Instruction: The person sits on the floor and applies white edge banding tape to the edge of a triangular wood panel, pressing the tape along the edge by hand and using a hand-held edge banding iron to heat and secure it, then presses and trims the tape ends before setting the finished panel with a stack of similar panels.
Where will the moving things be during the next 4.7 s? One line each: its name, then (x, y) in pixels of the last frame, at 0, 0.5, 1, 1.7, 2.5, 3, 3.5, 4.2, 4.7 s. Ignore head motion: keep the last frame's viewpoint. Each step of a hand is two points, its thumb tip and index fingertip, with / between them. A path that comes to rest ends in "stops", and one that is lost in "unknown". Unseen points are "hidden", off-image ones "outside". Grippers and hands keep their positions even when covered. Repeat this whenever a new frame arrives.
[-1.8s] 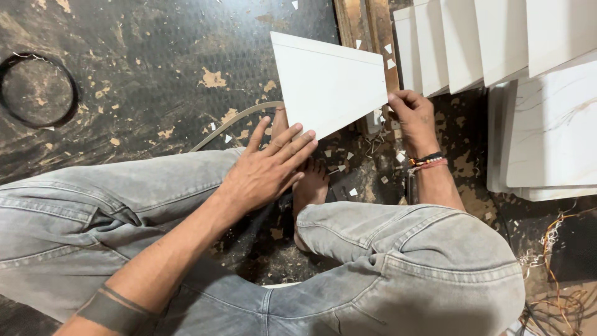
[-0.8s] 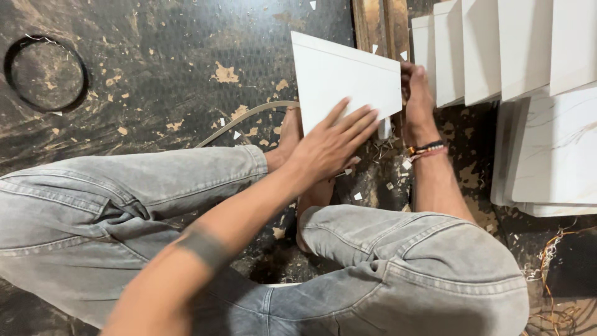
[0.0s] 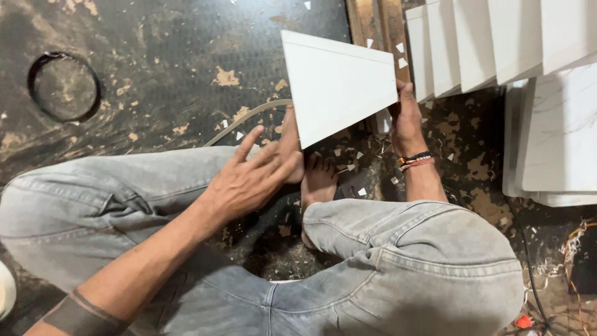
white marble-patterned trapezoid wood panel: (338, 86) (340, 78) (357, 118) (345, 108) (346, 110) (346, 110) (346, 110) (340, 122) (341, 126)
long white edge banding strip: (246, 117) (246, 117) (246, 117) (297, 91) (353, 62) (340, 93) (219, 44) (219, 24) (224, 28)
left hand: (277, 176)/(291, 151) (317, 134)/(313, 114) (321, 85)/(324, 87) (253, 66)/(252, 61) (328, 76)/(328, 62) (266, 95)/(269, 88) unknown
right hand: (410, 85)/(389, 79) (398, 94)/(391, 87) (413, 87)/(402, 89) (407, 86)/(392, 93) (401, 94)/(406, 87) (446, 119)/(447, 118) (400, 93)/(400, 88) (390, 86)/(395, 76) (387, 88)/(393, 74)

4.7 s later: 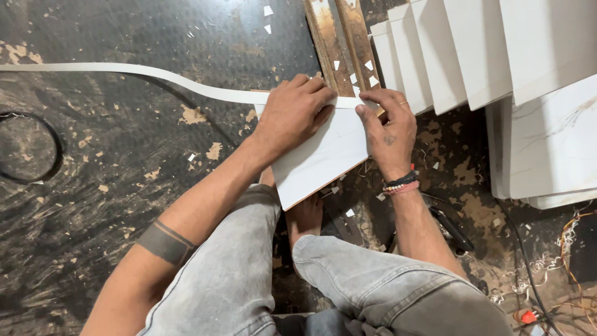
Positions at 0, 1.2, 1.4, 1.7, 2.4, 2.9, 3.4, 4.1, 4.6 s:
white marble-patterned trapezoid wood panel: (317, 151) (328, 142) (329, 140) (327, 142) (325, 142) (317, 136) (322, 139) (307, 143) (309, 138)
long white edge banding strip: (173, 77) (161, 74) (152, 74) (157, 74) (156, 73) (131, 68) (141, 70) (120, 67) (125, 68)
metal iron with black handle: (446, 230) (425, 216) (424, 211) (385, 159) (353, 122) (319, 114) (355, 120) (263, 106) (284, 106)
left hand: (329, 108)/(330, 97) (336, 102)/(338, 93) (337, 102)/(340, 92) (340, 101)/(342, 92) (341, 99)/(337, 90) (300, 99)/(301, 86) (299, 92)/(294, 89) (282, 90)/(280, 79) (273, 88)/(270, 84)
right hand: (359, 109)/(364, 94) (446, 203)/(451, 202) (453, 189)/(447, 193) (429, 114)/(423, 132) (403, 63)/(400, 84) (369, 48)/(369, 73) (405, 65)/(404, 82) (328, 39)/(334, 60) (350, 43)/(354, 62)

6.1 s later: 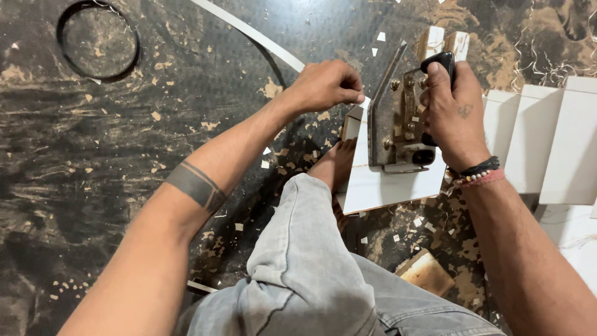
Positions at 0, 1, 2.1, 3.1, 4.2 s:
white marble-patterned trapezoid wood panel: (382, 179) (382, 179) (382, 179) (382, 179) (380, 163)
long white edge banding strip: (257, 35) (245, 45) (250, 50) (259, 46) (233, 5)
metal iron with black handle: (403, 114) (399, 118) (394, 120) (397, 118) (448, 139)
left hand: (362, 100)/(355, 97) (363, 100)/(358, 97) (361, 98)/(358, 94) (372, 94)/(378, 71) (361, 104)/(364, 96)
right hand: (433, 64)/(431, 78) (420, 76)/(424, 83) (421, 69)/(419, 85) (418, 68)/(425, 79) (475, 96)/(472, 114)

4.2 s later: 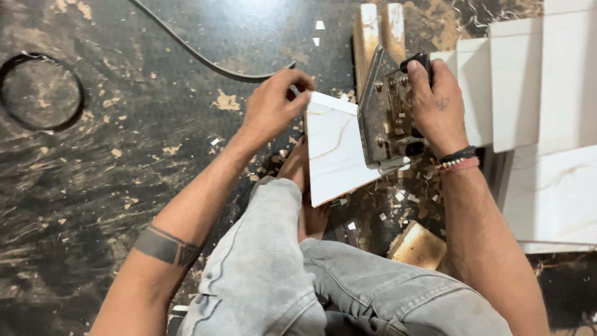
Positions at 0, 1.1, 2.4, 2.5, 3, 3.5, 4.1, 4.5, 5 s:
white marble-patterned trapezoid wood panel: (340, 147) (339, 150) (347, 157) (348, 158) (344, 162) (345, 157) stops
metal iron with black handle: (392, 110) (406, 150) (429, 244) (423, 237) stops
left hand: (308, 95)/(310, 86) (307, 91)/(309, 85) (362, 122)/(366, 112) (362, 122)/(366, 112) (360, 125)/(363, 115) (358, 124)/(364, 113) (317, 102)/(317, 98) (310, 96)/(315, 100) (307, 96)/(314, 103)
right hand: (411, 63)/(415, 80) (383, 122)/(396, 120) (422, 238)/(435, 232) (426, 219)/(435, 213) (380, 130)/(383, 122) (384, 125)/(386, 120) (357, 118)/(360, 111) (317, 76)/(327, 99) (391, 85)/(388, 113)

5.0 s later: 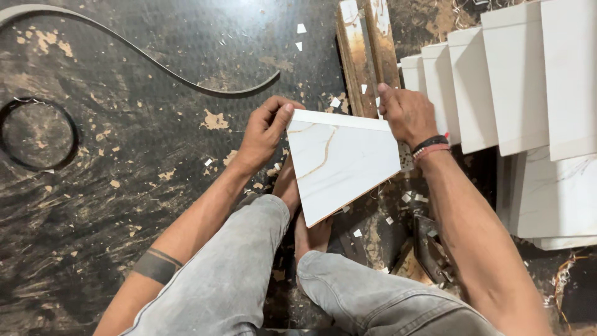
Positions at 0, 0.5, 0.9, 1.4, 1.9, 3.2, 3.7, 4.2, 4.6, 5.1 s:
white marble-patterned trapezoid wood panel: (340, 161) (326, 166) (337, 161) (340, 162) (329, 165) (340, 156) (340, 156) (336, 161) (331, 191) (333, 203)
left hand: (291, 107)/(300, 112) (282, 107)/(295, 114) (295, 102)/(292, 96) (380, 90)/(362, 90) (313, 81)/(302, 97) (311, 72)/(298, 92) (311, 72)/(295, 97) (304, 89)/(292, 108) (291, 182)/(287, 161) (284, 216)/(287, 190)
right hand: (382, 83)/(384, 111) (303, 82)/(315, 100) (378, 76)/(375, 101) (388, 74)/(387, 94) (334, 78)/(339, 93) (400, 123)/(406, 124) (398, 128)/(406, 123) (397, 117)/(395, 121) (398, 179)/(395, 182) (406, 216)/(396, 200)

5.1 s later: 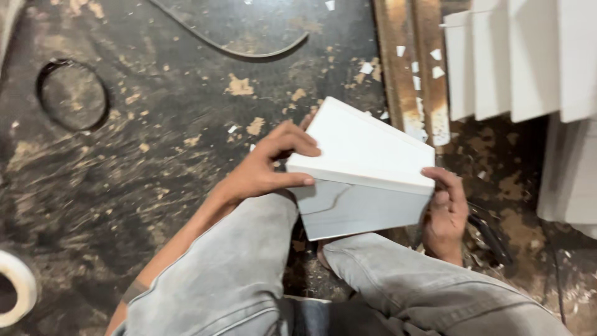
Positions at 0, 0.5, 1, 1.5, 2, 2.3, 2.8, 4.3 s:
white marble-patterned trapezoid wood panel: (362, 173) (367, 176) (365, 175) (363, 168) (362, 166) (356, 163) (376, 123) (386, 107)
long white edge banding strip: (201, 37) (201, 37) (201, 37) (201, 37) (201, 37) (201, 37) (201, 37) (182, 72)
left hand: (310, 183)/(315, 157) (309, 174)/(319, 162) (302, 170)/(312, 155) (315, 158)/(313, 140) (325, 147)/(310, 130) (310, 125)/(307, 112) (325, 168)/(329, 133) (336, 122)/(346, 113)
right hand: (440, 190)/(429, 174) (435, 195)/(436, 180) (422, 194)/(431, 172) (393, 177)/(430, 156) (396, 167)/(419, 153) (413, 163)/(418, 137) (411, 161)/(441, 124) (425, 155)/(420, 138)

